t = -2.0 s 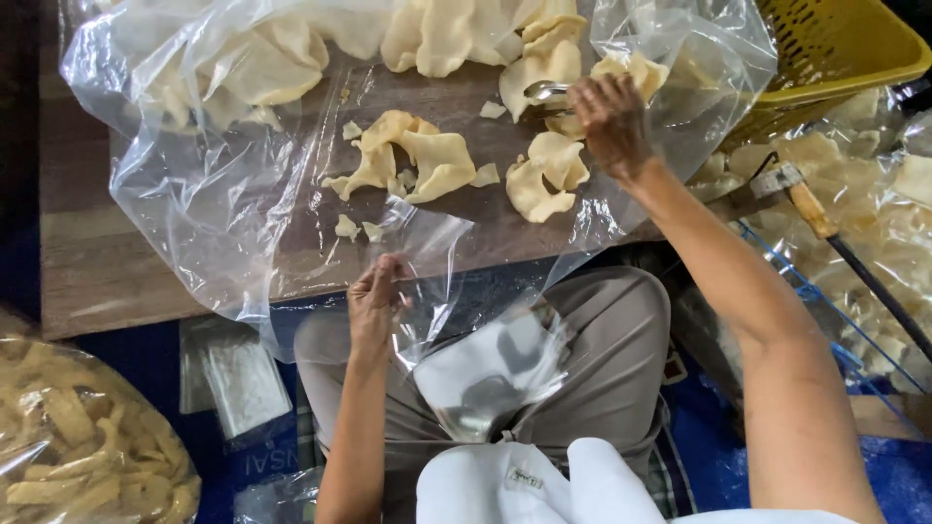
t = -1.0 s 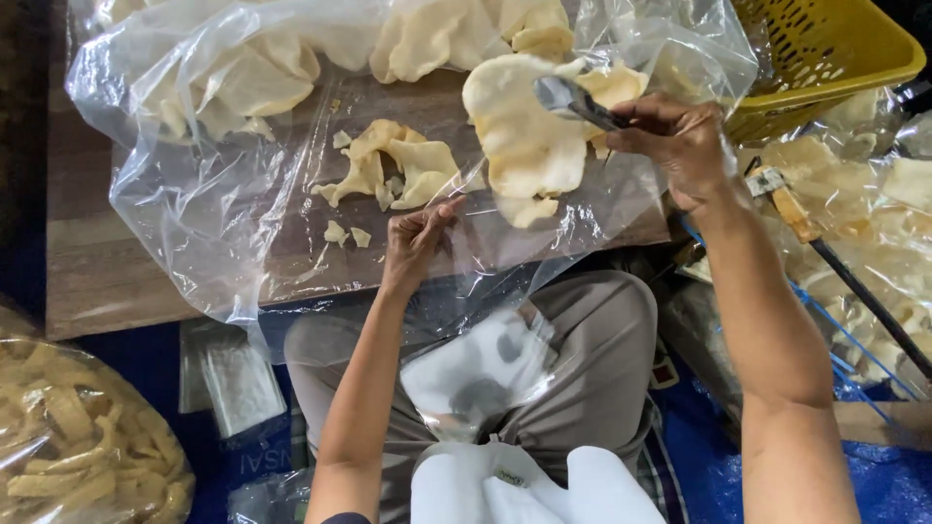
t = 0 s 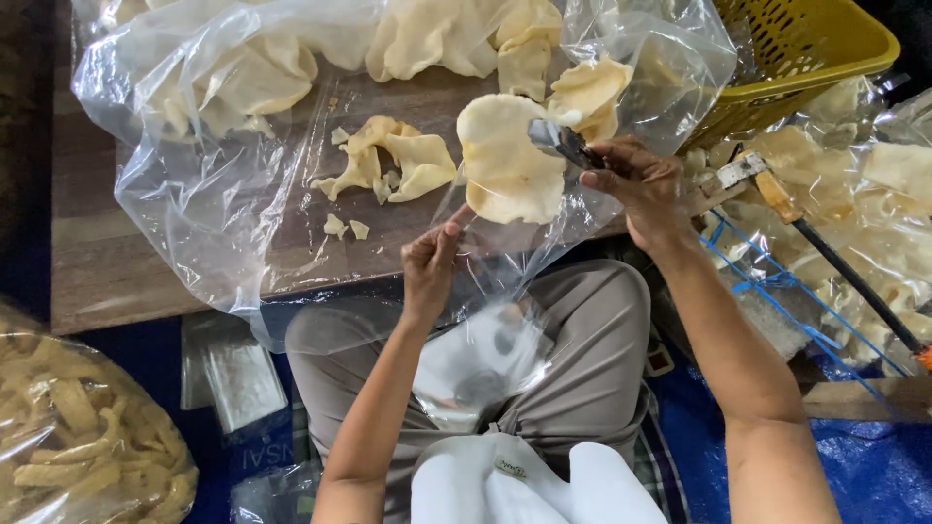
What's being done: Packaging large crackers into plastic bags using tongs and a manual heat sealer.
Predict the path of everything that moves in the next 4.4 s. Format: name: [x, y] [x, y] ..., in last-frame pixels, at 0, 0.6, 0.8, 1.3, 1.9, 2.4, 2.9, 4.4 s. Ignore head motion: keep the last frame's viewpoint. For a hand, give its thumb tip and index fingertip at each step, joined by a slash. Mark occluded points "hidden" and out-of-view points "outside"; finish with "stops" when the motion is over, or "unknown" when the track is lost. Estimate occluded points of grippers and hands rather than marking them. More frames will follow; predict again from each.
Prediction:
metal tongs: [568, 146] [592, 199] [599, 192] [630, 182] [551, 194] [531, 194] [521, 215] [576, 220]
large round cracker: [510, 160] [493, 220] [508, 219] [492, 222] [473, 247] [460, 246] [456, 265] [461, 263]
small clear plastic bag: [492, 255] [486, 265] [491, 263] [488, 258] [476, 269] [466, 269] [461, 272] [463, 264]
left hand: [460, 213]/[482, 245] [460, 234]/[435, 272] [460, 241]/[463, 253] [452, 243]/[464, 237] [451, 252]/[459, 255] [455, 237]/[452, 255] [437, 232]/[444, 242] [424, 217]/[425, 201]
right hand: [578, 178]/[591, 149] [587, 226]/[595, 178] [610, 211]/[611, 168] [660, 215]/[648, 158] [578, 204]/[574, 180] [557, 202]/[557, 180] [540, 225]/[536, 191] [498, 204]/[489, 208]

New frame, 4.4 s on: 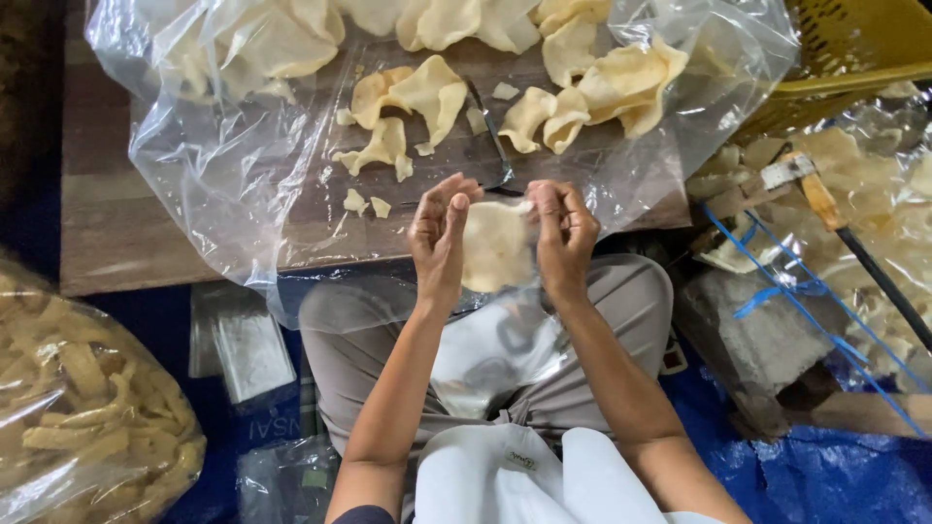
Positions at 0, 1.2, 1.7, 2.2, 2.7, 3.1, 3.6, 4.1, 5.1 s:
large round cracker: [495, 246] [722, 363] [809, 380] [795, 370] [798, 367] [801, 368] [896, 381] outside hidden
small clear plastic bag: [497, 247] [728, 361] [813, 377] [796, 372] [798, 371] [799, 372] [894, 386] outside hidden
bunch of bagged crackers: [874, 204] [874, 204] [874, 204] [874, 204] [874, 204] [874, 204] [874, 204] [874, 204] outside
left hand: [462, 195]/[463, 179] [726, 271]/[725, 281] [808, 320]/[814, 313] [814, 299]/[782, 285] [826, 293]/[790, 283] [825, 294]/[790, 285] outside/[931, 318] [923, 249]/[907, 222] [928, 278]/[856, 236]
right hand: [540, 188]/[529, 191] [839, 370]/[824, 374] [858, 408]/[891, 399] [870, 390]/[874, 401] [883, 394]/[886, 401] [878, 396]/[881, 403] outside outside [905, 367]/[853, 348]

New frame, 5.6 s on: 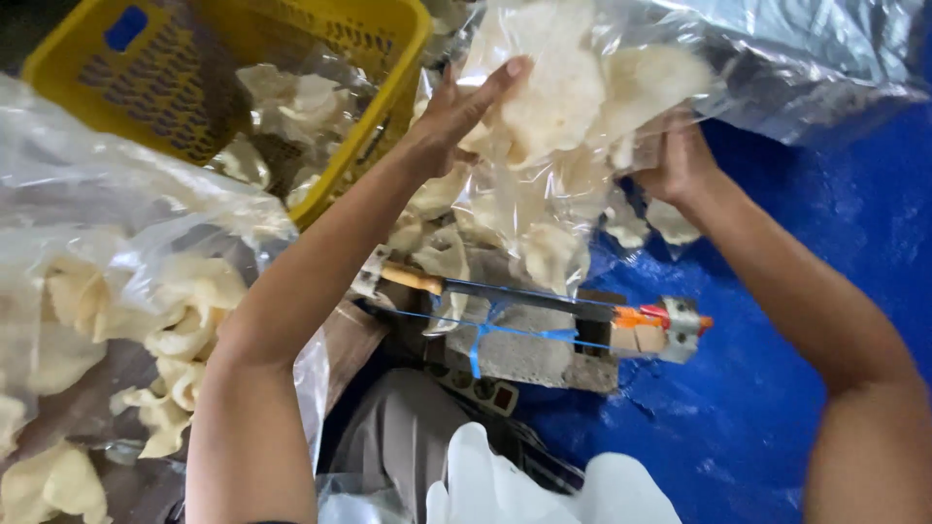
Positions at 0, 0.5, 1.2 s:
bunch of bagged crackers: [550, 131] [308, 48] [262, 107]
left hand: [519, 79]/[465, 49] outside [418, 144]/[411, 114]
right hand: [641, 109]/[631, 113] outside [550, 97]/[559, 102]

